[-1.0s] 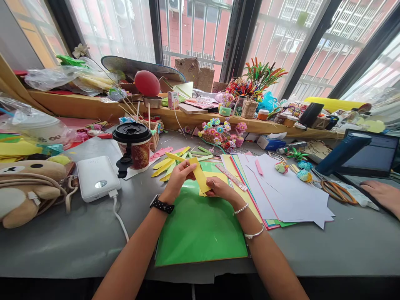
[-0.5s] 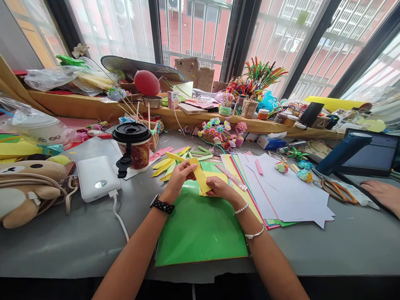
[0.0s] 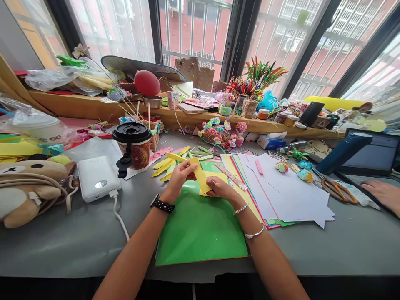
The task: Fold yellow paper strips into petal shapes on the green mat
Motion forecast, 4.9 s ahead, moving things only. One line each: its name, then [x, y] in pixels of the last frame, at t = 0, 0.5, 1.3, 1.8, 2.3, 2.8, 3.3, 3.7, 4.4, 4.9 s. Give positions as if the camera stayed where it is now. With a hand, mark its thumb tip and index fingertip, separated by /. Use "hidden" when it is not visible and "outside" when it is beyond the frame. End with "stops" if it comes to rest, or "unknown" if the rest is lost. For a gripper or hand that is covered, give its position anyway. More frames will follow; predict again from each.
right hand: [205, 179]/[209, 190] [202, 177]/[208, 188] [202, 177]/[207, 188] [206, 179]/[207, 188] [205, 179]/[208, 188] [206, 180]/[209, 189] [205, 179]/[206, 190] [207, 178]/[205, 189] [207, 178]/[202, 188] [208, 177]/[197, 188]

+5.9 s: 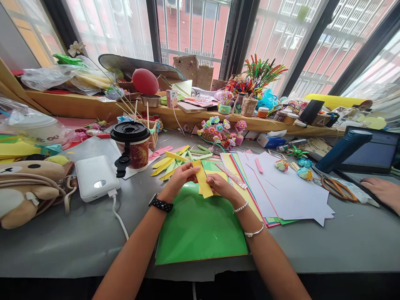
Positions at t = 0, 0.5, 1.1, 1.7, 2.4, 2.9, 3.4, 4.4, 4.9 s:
yellow paper strip: [203, 179] [203, 181] [204, 181] [204, 181] [205, 181] [205, 182] [199, 175] [191, 175] [202, 171]
small metal scissors: hidden hidden hidden hidden hidden hidden [220, 165] [210, 174] [209, 176]
left hand: [201, 169]/[199, 171] [202, 170]/[201, 171] [202, 170]/[201, 171] [203, 170]/[201, 172] [204, 171]/[202, 173] [205, 171]/[202, 173] [198, 165]/[198, 163] [201, 169]/[194, 162] [204, 179]/[200, 171]
right hand: [207, 178]/[201, 187] [207, 176]/[202, 188] [209, 177]/[200, 188] [209, 177]/[200, 188] [211, 175]/[197, 186] [210, 175]/[202, 186] [209, 167]/[216, 173] [211, 172]/[215, 168] [213, 165]/[214, 168]

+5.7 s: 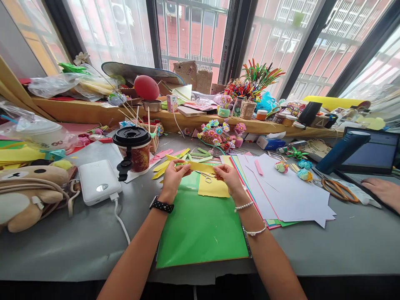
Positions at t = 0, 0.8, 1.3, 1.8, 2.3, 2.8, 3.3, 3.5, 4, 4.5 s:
yellow paper strip: [199, 167] [194, 168] [204, 181] [207, 180] [203, 181] [203, 184] [201, 183] stops
left hand: [192, 165]/[184, 162] [199, 171]/[201, 163] [207, 181]/[209, 180] [208, 183]/[213, 177] [206, 174]/[206, 178] [204, 172]/[205, 176] [202, 169]/[203, 175] [202, 169]/[203, 175] [201, 169]/[201, 175] [201, 170]/[197, 178]
right hand: [213, 168]/[216, 170] [207, 175]/[206, 177] [207, 173]/[202, 169] [210, 170]/[206, 165] [209, 172]/[205, 164] [208, 175]/[200, 169] [208, 176]/[203, 166] [209, 177]/[202, 168] [207, 178]/[199, 169] [207, 177]/[199, 171]

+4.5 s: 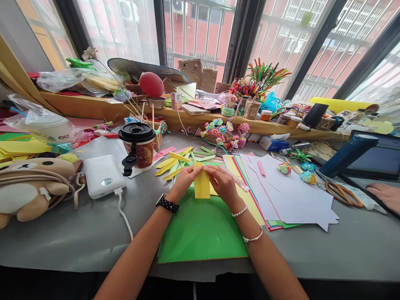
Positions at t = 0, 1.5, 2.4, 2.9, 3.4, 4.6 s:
left hand: [205, 168]/[200, 176] [210, 176]/[208, 184] [209, 174]/[207, 182] [207, 173]/[204, 181] stops
right hand: [210, 176]/[202, 169] [212, 171]/[209, 172] stops

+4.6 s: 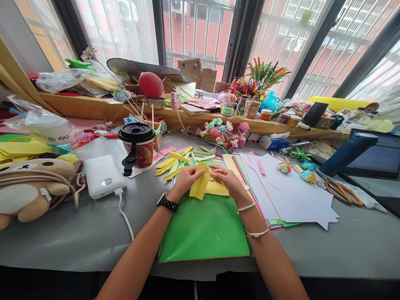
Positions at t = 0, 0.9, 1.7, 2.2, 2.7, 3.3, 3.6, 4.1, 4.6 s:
yellow paper strip: [200, 182] [208, 157] [201, 160] [207, 158] stops
left hand: [205, 171]/[202, 178] [204, 166]/[203, 166] [204, 168]/[202, 165] [205, 169]/[199, 159] [209, 174]/[203, 162] stops
right hand: [211, 174]/[209, 174] [218, 165]/[222, 167] [211, 173]/[205, 166] [208, 174]/[206, 171] [210, 170]/[210, 171] [210, 170]/[213, 162] [210, 170]/[209, 172] stops

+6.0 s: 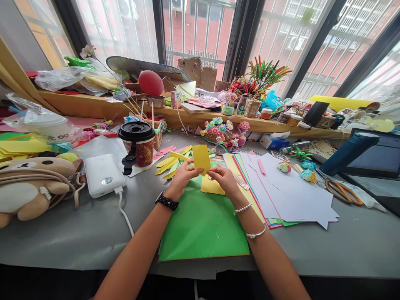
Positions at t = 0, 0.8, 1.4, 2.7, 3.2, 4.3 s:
yellow paper strip: [201, 158] [200, 158] [199, 157] [201, 160] [210, 170] [205, 181]
left hand: [204, 170]/[198, 162] [204, 169]/[197, 162] [203, 168]/[198, 162] [205, 171]/[199, 163] [211, 180]/[207, 169] [206, 171]/[207, 173]
right hand: [208, 173]/[206, 174] [205, 175]/[204, 175] [203, 176]/[203, 177] [210, 170]/[209, 173] [217, 164]/[215, 162] [212, 169]/[209, 167]

